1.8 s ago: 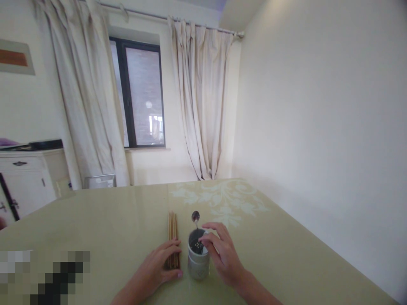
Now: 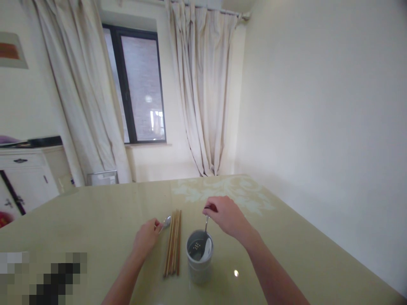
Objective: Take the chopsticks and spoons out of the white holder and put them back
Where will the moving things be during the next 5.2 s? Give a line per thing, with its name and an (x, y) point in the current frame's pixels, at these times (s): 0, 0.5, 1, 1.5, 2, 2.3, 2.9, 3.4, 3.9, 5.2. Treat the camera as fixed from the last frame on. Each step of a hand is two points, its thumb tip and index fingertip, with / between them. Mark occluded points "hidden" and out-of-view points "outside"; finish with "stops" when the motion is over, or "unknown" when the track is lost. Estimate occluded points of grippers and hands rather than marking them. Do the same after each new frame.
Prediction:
white utensil holder: (200, 257) (200, 257) (200, 257) (200, 257) (200, 257) (200, 257) (200, 257) (204, 257) (200, 239) (197, 257)
white ceramic soup spoon: (207, 250) (207, 250) (207, 250) (205, 252) (205, 233) (202, 210) (149, 220) (142, 230) (144, 236) hidden
wide-handled metal spoon: (164, 225) (160, 244) (160, 244) (160, 244) (160, 244) (160, 244) (160, 244) (160, 244) (160, 244) (165, 221)
long thin metal spoon: (206, 227) (195, 215) (155, 210) (149, 233) (154, 244) (155, 239) (155, 239) (155, 239) (155, 239) hidden
bunch of wooden chopsticks: (174, 243) (174, 243) (174, 243) (174, 243) (174, 243) (174, 243) (174, 243) (174, 243) (174, 243) (160, 240)
left hand: (161, 223)/(160, 230) (191, 207)/(195, 208) (154, 212)/(155, 218) (149, 228)/(149, 232) (158, 224)/(158, 225) (195, 206)/(199, 202) (145, 218)/(145, 223) (137, 226)/(138, 231) (144, 226)/(141, 232) (162, 236)/(166, 221)
right hand: (205, 210)/(206, 214) (207, 192)/(206, 198) (202, 232)/(204, 224) (209, 244)/(208, 231) (214, 219)/(211, 220) (207, 203)/(206, 205) (207, 235)/(205, 237) (213, 232)/(213, 236) (209, 218)/(207, 224) (210, 237)/(206, 245)

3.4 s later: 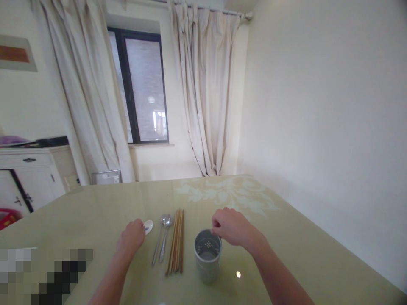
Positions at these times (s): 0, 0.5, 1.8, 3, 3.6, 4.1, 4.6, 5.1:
white utensil holder: (208, 256) (204, 238) (201, 256) stops
wide-handled metal spoon: (165, 237) (165, 237) (169, 220) stops
bunch of wooden chopsticks: (177, 241) (177, 241) (164, 238) (170, 226) hidden hidden hidden hidden
wooden chopstick: hidden hidden hidden hidden (174, 235) (197, 223) (203, 223) (199, 225)
left hand: (141, 225)/(142, 230) (148, 225)/(145, 230) (165, 235)/(169, 220) (168, 231)/(169, 231) (170, 233)/(174, 234) (198, 213)/(200, 217) (164, 232)/(166, 232) (166, 236)/(168, 236)
right hand: (216, 231)/(217, 235) (212, 217)/(210, 223) (213, 236)/(210, 244) (210, 229)/(218, 237) (212, 209)/(218, 212) (202, 195)/(202, 204) (205, 209)/(205, 217) (201, 213)/(202, 224)

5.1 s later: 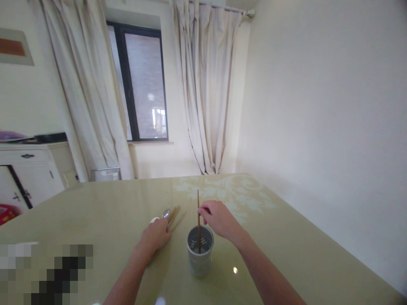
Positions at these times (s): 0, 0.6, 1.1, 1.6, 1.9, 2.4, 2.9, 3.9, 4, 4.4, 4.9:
wooden chopstick: (167, 229) (199, 202) (204, 216) (201, 222) stops
wooden chopstick: hidden hidden hidden (172, 222) (192, 208) (207, 210) (205, 219) stops
wooden chopstick: hidden hidden hidden hidden hidden hidden hidden (167, 230) (166, 233) (193, 209) (212, 200)
left hand: (165, 232)/(167, 232) (190, 201)/(190, 209) (164, 228)/(166, 229) (176, 214)/(174, 220) (195, 204)/(192, 208) (166, 221)/(167, 224) (162, 230)/(164, 228) (163, 230)/(165, 230) (164, 227)/(166, 228) (192, 209)/(194, 211) (176, 213)/(176, 217)
right hand: (200, 210)/(201, 221) (202, 194)/(201, 202) (204, 209)/(205, 217) (203, 206)/(204, 219) (201, 194)/(201, 205) (209, 200)/(210, 209) (207, 212)/(209, 224) (204, 204)/(211, 216) (204, 201)/(210, 213) (202, 194)/(199, 199) (213, 190)/(212, 196)

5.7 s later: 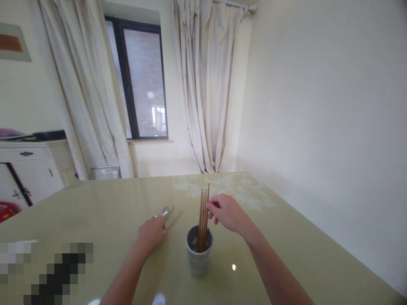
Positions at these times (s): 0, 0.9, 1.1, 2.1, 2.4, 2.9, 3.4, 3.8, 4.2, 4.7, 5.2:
white ceramic soup spoon: (151, 233) (151, 233) (151, 233) (151, 233) (151, 233) (151, 233) (151, 233) (153, 228) (184, 206) (202, 231) (202, 242)
wooden chopstick: (167, 229) (198, 201) (206, 197) (208, 218) (207, 220) (207, 220) hidden hidden hidden hidden hidden
wooden chopstick: hidden hidden hidden (164, 227) (179, 210) (205, 197) (197, 218) (196, 219) (197, 222) hidden hidden
left hand: (160, 227)/(163, 229) (195, 204)/(194, 207) (188, 201)/(187, 207) (161, 226)/(162, 228) (183, 203)/(181, 207) (177, 203)/(176, 207) (154, 220)/(151, 223) (151, 222)/(151, 223) (184, 198)/(182, 198) (164, 218)/(163, 217) (163, 218)/(162, 220)
right hand: (209, 205)/(208, 216) (202, 196)/(201, 201) (211, 186)/(209, 192) (209, 208)/(213, 220) (208, 193)/(208, 199) (208, 187)/(207, 191) (198, 205)/(200, 217) (197, 207)/(201, 216) (195, 198)/(196, 195) (198, 215)/(200, 223) (197, 230)/(199, 234)

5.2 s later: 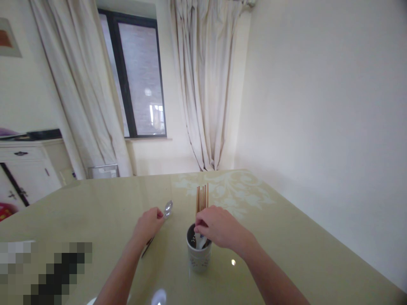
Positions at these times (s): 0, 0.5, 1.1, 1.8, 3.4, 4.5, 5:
white utensil holder: (199, 249) (199, 249) (199, 249) (199, 249) (199, 249) (243, 221) (245, 222)
white ceramic soup spoon: (202, 239) (201, 238) (201, 238) (201, 238) (201, 238) (247, 211) (250, 211)
wide-handled metal spoon: (162, 217) (196, 205) (195, 222) (195, 224) (195, 224) (239, 200) (241, 200)
long thin metal spoon: (148, 247) (157, 230) (162, 220) (187, 216) (211, 219) (249, 198) (251, 197)
bunch of wooden chopsticks: (202, 206) (202, 206) (202, 206) (202, 206) (202, 206) (246, 191) (247, 191)
left hand: (162, 216)/(162, 217) (196, 204)/(195, 209) (162, 221)/(167, 216) (199, 203)/(198, 200) (178, 225)/(187, 221) (193, 240)/(194, 246) (197, 243)/(192, 258)
right hand: (197, 227)/(199, 231) (205, 190)/(203, 196) (196, 209)/(200, 217) (203, 188)/(200, 188) (217, 224)/(215, 221) (236, 218)/(243, 206) (237, 217)/(249, 207)

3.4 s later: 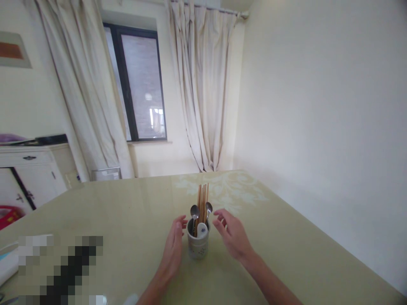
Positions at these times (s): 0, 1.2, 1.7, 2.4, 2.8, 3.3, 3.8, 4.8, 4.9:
white utensil holder: (198, 240) (237, 216) (239, 216) (240, 215) (240, 215) (240, 215) (239, 216) (175, 238) (175, 238)
white ceramic soup spoon: (202, 230) (242, 207) (243, 206) (244, 207) (244, 207) (244, 207) (245, 208) (180, 230) (179, 230)
wide-handled metal spoon: (194, 216) (234, 197) (235, 197) (235, 197) (235, 197) (235, 197) (234, 198) (168, 221) (167, 221)
long thin metal spoon: (208, 213) (243, 195) (244, 194) (245, 194) (245, 194) (245, 194) (245, 194) (179, 211) (180, 212)
bunch of wooden chopsticks: (203, 206) (238, 188) (239, 188) (239, 188) (239, 188) (239, 188) (239, 189) (173, 211) (173, 210)
left hand: (180, 219)/(187, 217) (192, 232)/(194, 239) (196, 235)/(192, 249) (202, 246)/(201, 254) (203, 248)/(200, 259) (204, 250)/(201, 260) (196, 244)/(190, 259) (171, 187)/(177, 188) (174, 188)/(178, 188)
right hand: (213, 217)/(212, 216) (232, 213)/(238, 203) (232, 212)/(242, 203) (216, 255)/(199, 235) (208, 254)/(196, 241) (223, 227)/(218, 214) (236, 216)/(244, 199) (168, 261)/(178, 224) (169, 261)/(178, 224)

